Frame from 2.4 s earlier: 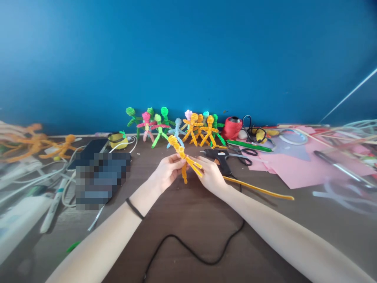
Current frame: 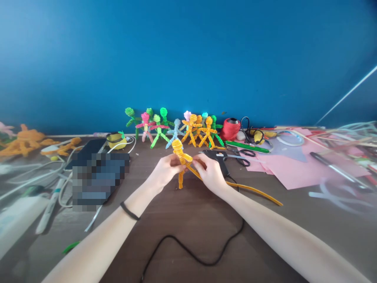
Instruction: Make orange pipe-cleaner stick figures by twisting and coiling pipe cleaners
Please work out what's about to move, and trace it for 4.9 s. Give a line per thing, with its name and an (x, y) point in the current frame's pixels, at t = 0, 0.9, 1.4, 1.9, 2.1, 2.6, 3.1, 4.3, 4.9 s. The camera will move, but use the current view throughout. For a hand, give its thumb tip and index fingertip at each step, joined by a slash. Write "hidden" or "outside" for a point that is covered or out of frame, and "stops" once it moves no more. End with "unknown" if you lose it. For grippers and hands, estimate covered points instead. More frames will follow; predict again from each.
orange pipe-cleaner stick figure: (181, 158) (177, 154) (179, 156) (178, 153) (180, 153) (178, 154) stops
long orange pipe cleaner: (237, 186) (229, 183) (228, 183) (231, 185) (231, 185) (230, 185) (228, 185) (233, 186) (224, 184)
left hand: (189, 168)/(190, 160) (182, 160)/(181, 158) (182, 162)/(182, 158) (186, 162)/(187, 156) (186, 162)/(187, 156) (187, 162)/(186, 159) (185, 161)/(184, 161) stops
right hand: (194, 161)/(191, 163) (185, 176)/(182, 169) (189, 168)/(185, 169) (191, 166)/(190, 173) (190, 168)/(188, 172) (188, 169)/(186, 172) (183, 178)/(183, 178) (191, 166)/(195, 175) (183, 177)/(184, 183)

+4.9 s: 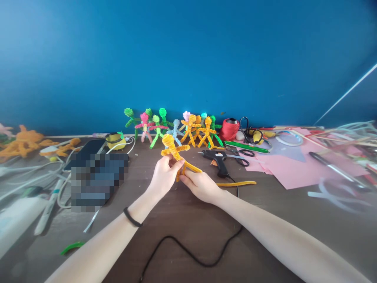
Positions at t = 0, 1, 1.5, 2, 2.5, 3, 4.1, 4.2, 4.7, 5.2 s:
long orange pipe cleaner: (223, 185) (230, 182) (230, 183) (230, 184) (222, 183) (226, 182) (223, 184) (224, 183) (227, 184) (222, 183)
left hand: (183, 160)/(182, 161) (184, 164)/(184, 167) (189, 168)/(187, 165) (188, 165)/(186, 165) (184, 162)/(182, 162) (182, 165)/(182, 167) (180, 163)/(182, 165) (180, 163)/(182, 165) (186, 166)/(183, 164) (187, 162)/(184, 161)
right hand: (182, 177)/(183, 183) (192, 162)/(196, 171) (193, 161)/(198, 171) (189, 165)/(196, 176) (182, 178)/(183, 184) (191, 166)/(191, 174) (184, 176)/(185, 180) (187, 173)/(187, 179) (190, 164)/(196, 175) (186, 173)/(184, 178)

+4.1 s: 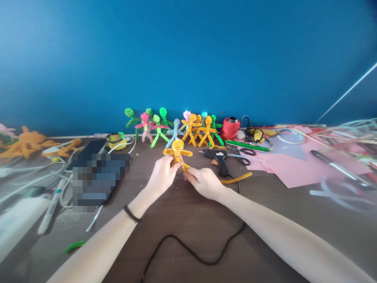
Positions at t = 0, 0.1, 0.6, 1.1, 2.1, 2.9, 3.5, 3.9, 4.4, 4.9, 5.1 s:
left hand: (181, 162)/(183, 164) (181, 163)/(183, 164) (187, 165)/(184, 163) (187, 161)/(185, 160) (184, 165)/(186, 166) (187, 169)/(186, 167) (192, 167)/(189, 165) (187, 163)/(185, 161) (184, 166)/(184, 165) (185, 170)/(183, 166) (186, 169)/(183, 165)
right hand: (185, 175)/(186, 179) (187, 172)/(188, 178) (190, 163)/(196, 174) (186, 172)/(185, 177) (187, 175)/(186, 180) (192, 163)/(200, 172) (191, 169)/(190, 173) (187, 176)/(186, 177) (187, 174)/(188, 178) (190, 165)/(196, 173) (190, 165)/(199, 174)

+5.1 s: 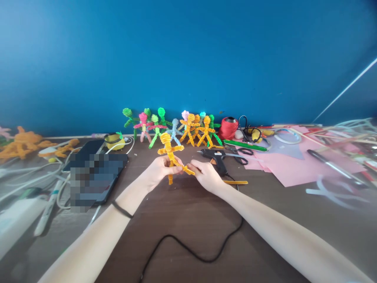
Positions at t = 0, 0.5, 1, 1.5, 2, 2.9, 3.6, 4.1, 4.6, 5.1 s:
left hand: (184, 169)/(181, 165) (186, 166)/(184, 163) (182, 164)/(182, 164) (183, 170)/(184, 169) (185, 166)/(182, 162) (181, 165)/(182, 165) (184, 166)/(182, 164) (182, 161)/(181, 161) (180, 165)/(182, 166) (183, 166)/(182, 164)
right hand: (188, 165)/(197, 174) (189, 169)/(191, 176) (184, 176)/(184, 177) (188, 167)/(195, 177) (188, 170)/(189, 178) (185, 174)/(187, 177) (189, 168)/(190, 175) (184, 176)/(185, 177) (184, 174)/(185, 177) (189, 165)/(193, 176)

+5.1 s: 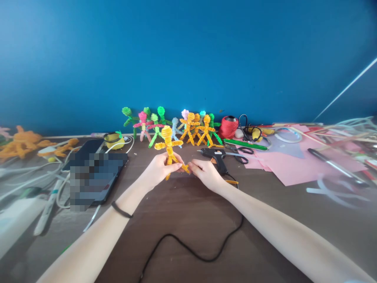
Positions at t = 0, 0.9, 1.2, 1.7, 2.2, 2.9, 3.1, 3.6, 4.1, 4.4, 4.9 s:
orange pipe-cleaner stick figure: (170, 150) (164, 150) (166, 150) (172, 153) (170, 152) (169, 150) (165, 149) (170, 150) (176, 155) (172, 152) (167, 149)
long orange pipe cleaner: (229, 182) (224, 181) (223, 180) (223, 179) (225, 179) (224, 179) (221, 179) (223, 179) (223, 178) hidden hidden
right hand: (189, 164)/(192, 175) (184, 174)/(185, 176) (183, 177)/(187, 179) (185, 174)/(187, 178) (189, 164)/(193, 175) (190, 166)/(190, 169) (187, 169)/(186, 169) (184, 174)/(186, 175) (186, 169)/(187, 174) (187, 166)/(189, 172) (189, 166)/(190, 172)

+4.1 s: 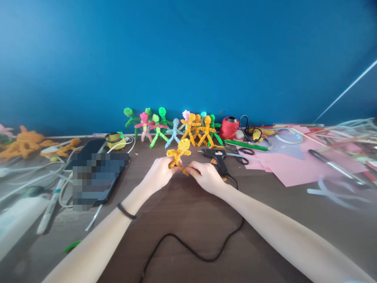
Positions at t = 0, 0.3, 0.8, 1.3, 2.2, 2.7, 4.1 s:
orange pipe-cleaner stick figure: (177, 156) (173, 153) (168, 149) (168, 150) (173, 153) (172, 150) (175, 156)
left hand: (182, 168)/(183, 168) (183, 168)/(181, 166) (185, 163)/(180, 160) (185, 161)/(180, 159) (186, 169)/(183, 166) (185, 163)/(183, 160) (184, 172)/(183, 169)

